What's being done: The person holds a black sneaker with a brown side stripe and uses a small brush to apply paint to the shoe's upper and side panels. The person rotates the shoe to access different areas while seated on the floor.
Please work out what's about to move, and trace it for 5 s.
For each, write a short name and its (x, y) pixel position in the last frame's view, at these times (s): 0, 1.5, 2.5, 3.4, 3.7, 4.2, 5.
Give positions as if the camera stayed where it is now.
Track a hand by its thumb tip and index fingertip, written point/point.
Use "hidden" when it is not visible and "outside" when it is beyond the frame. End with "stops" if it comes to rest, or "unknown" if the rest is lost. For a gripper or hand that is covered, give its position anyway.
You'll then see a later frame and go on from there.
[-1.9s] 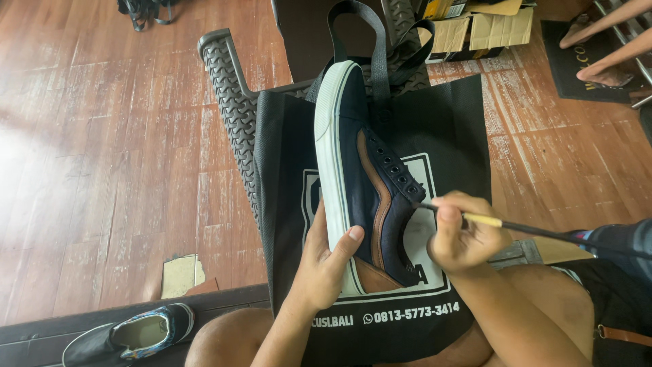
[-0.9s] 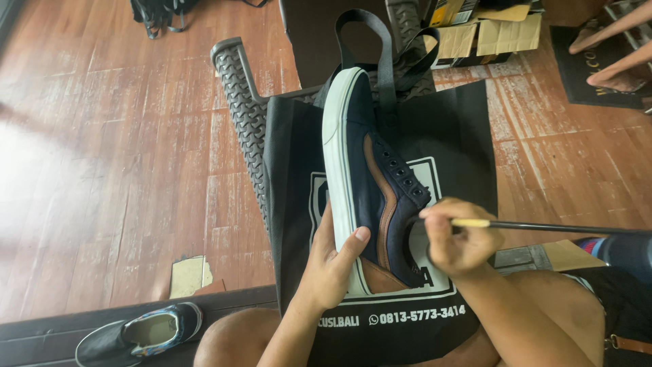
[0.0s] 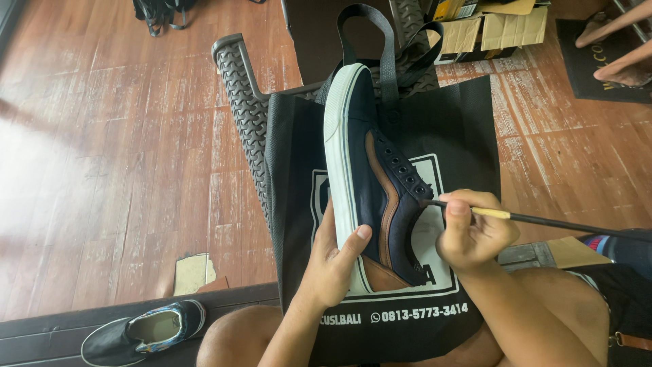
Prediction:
thin black paintbrush with yellow band: (536, 220) (527, 229) (537, 240) (518, 245) (536, 245) (516, 255) (521, 216)
right hand: (457, 201)/(445, 198) (441, 214)/(429, 216) (450, 230)/(441, 223) (430, 237)/(422, 234) (447, 236)/(437, 229) (422, 241)/(412, 232) (430, 206)/(423, 204)

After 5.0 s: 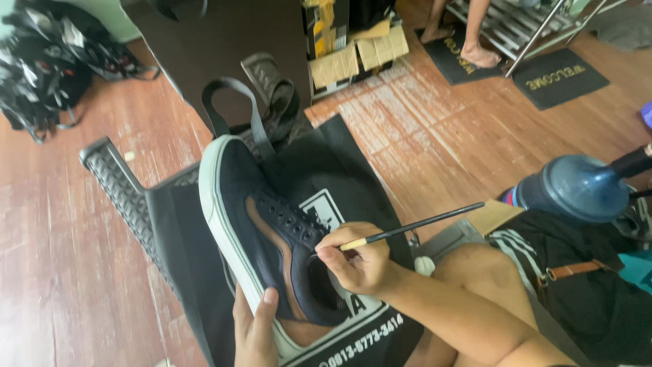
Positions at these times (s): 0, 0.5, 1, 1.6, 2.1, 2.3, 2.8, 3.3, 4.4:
thin black paintbrush with yellow band: (397, 230) (408, 245) (396, 254) (414, 240) (415, 252) (426, 237) (415, 260) (412, 235) (409, 268)
left hand: (273, 288)/(264, 253) (273, 289)/(261, 255) (274, 287)/(264, 252) (274, 290)/(270, 262) (276, 288)/(277, 256) (276, 288)/(271, 251) stops
right hand: (322, 251)/(320, 248) (337, 267)/(330, 267) (319, 276)/(317, 270) (342, 260)/(333, 254) (329, 267)/(324, 263) (350, 246)/(343, 241) (335, 287)/(329, 276) (337, 251)/(331, 247) (329, 289)/(325, 279)

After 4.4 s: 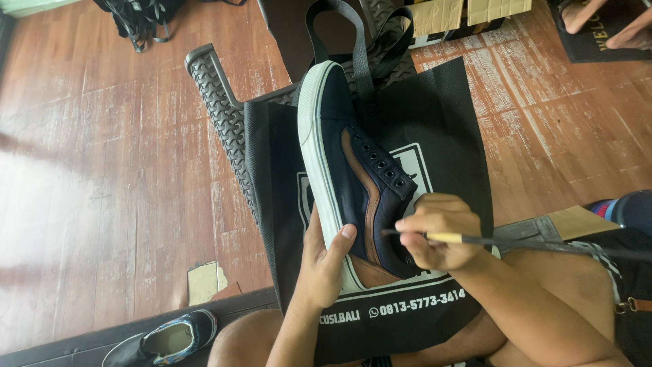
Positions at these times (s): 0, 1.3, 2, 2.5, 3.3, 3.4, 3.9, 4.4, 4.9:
thin black paintbrush with yellow band: (501, 242) (515, 204) (504, 224) (511, 209) (520, 193) (520, 205) (506, 204) (500, 245) (501, 235)
right hand: (403, 238)/(398, 229) (429, 196)/(419, 191) (413, 224)/(405, 224) (430, 201)/(421, 195) (449, 175)/(437, 174) (449, 183)/(439, 178) (422, 202)/(413, 199) (411, 255)/(400, 243) (412, 251)/(402, 240)

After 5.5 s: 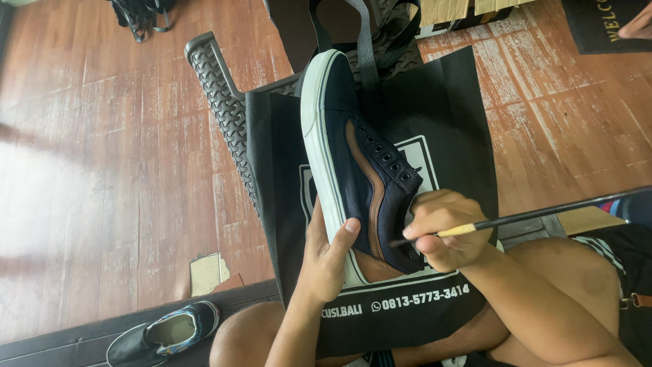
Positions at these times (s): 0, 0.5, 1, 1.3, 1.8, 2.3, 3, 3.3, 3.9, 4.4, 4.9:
black sneaker with brown stripe: (358, 169) (360, 168) (327, 180) (291, 180) (422, 188) (416, 192) (418, 210) (414, 210) stops
thin black paintbrush with yellow band: (509, 219) (519, 197) (508, 193) (534, 283) outside (576, 181) (540, 257) (542, 242) (557, 231) (571, 237) (574, 236)
left hand: (353, 217)/(346, 179) (354, 217)/(345, 179) (341, 247)/(313, 195) (326, 243)/(287, 195) (283, 269)/(280, 203) (352, 313)/(310, 196) (376, 315)/(346, 229) (374, 316)/(342, 229) (373, 316)/(344, 230) (370, 311)/(342, 231) (367, 311)/(338, 230)
right hand: (420, 242)/(407, 235) (426, 195)/(417, 194) (470, 167)/(449, 158) (500, 270)/(459, 175) (584, 154)/(566, 126) (514, 128)/(496, 110) (514, 237)/(494, 204) (457, 224)/(453, 226) (473, 208)/(468, 208) (492, 204)/(482, 192) (485, 209)/(477, 194)

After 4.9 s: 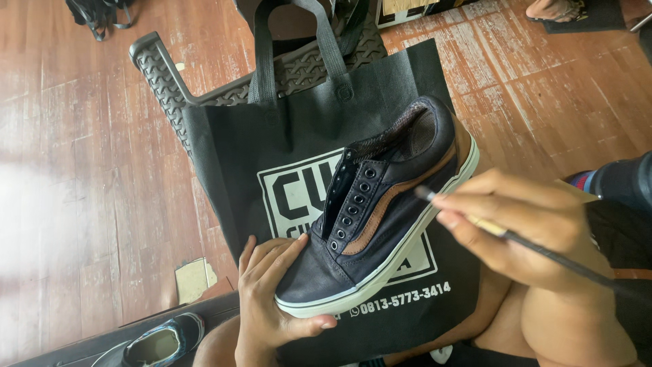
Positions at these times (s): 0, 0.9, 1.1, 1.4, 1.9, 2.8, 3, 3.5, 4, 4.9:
thin black paintbrush with yellow band: (530, 245) (548, 221) (504, 281) (534, 231) (507, 254) (542, 235) (482, 302) (525, 266) (510, 249) (457, 297)
right hand: (444, 218)/(435, 202) (474, 184)/(464, 178) (434, 253)/(415, 236) (459, 205)/(453, 194) (432, 245)/(417, 230) (463, 205)/(456, 192) (402, 274)/(397, 257) (440, 233)/(435, 229) (432, 224)/(428, 225) (373, 286)/(365, 277)

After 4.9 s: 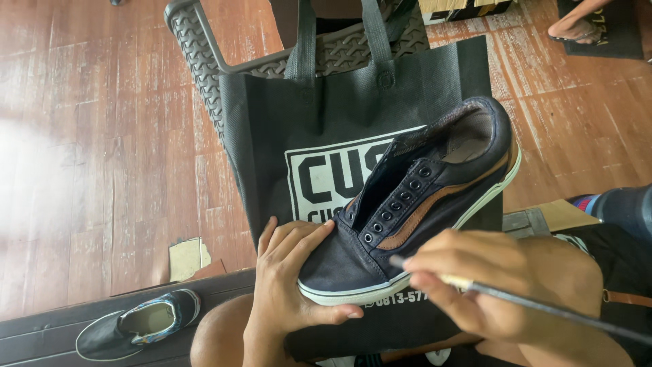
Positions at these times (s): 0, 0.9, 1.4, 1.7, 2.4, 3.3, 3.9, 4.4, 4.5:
thin black paintbrush with yellow band: (507, 297) (533, 253) (562, 250) (587, 237) (588, 259) (627, 216) (596, 247) (579, 265) (536, 309)
right hand: (416, 278)/(405, 268) (444, 237)/(442, 241) (475, 234)/(463, 228) (501, 211)/(493, 211) (491, 227)/(482, 215) (537, 178)/(528, 168) (501, 216)/(494, 203) (491, 223)/(487, 214) (452, 267)/(444, 250)

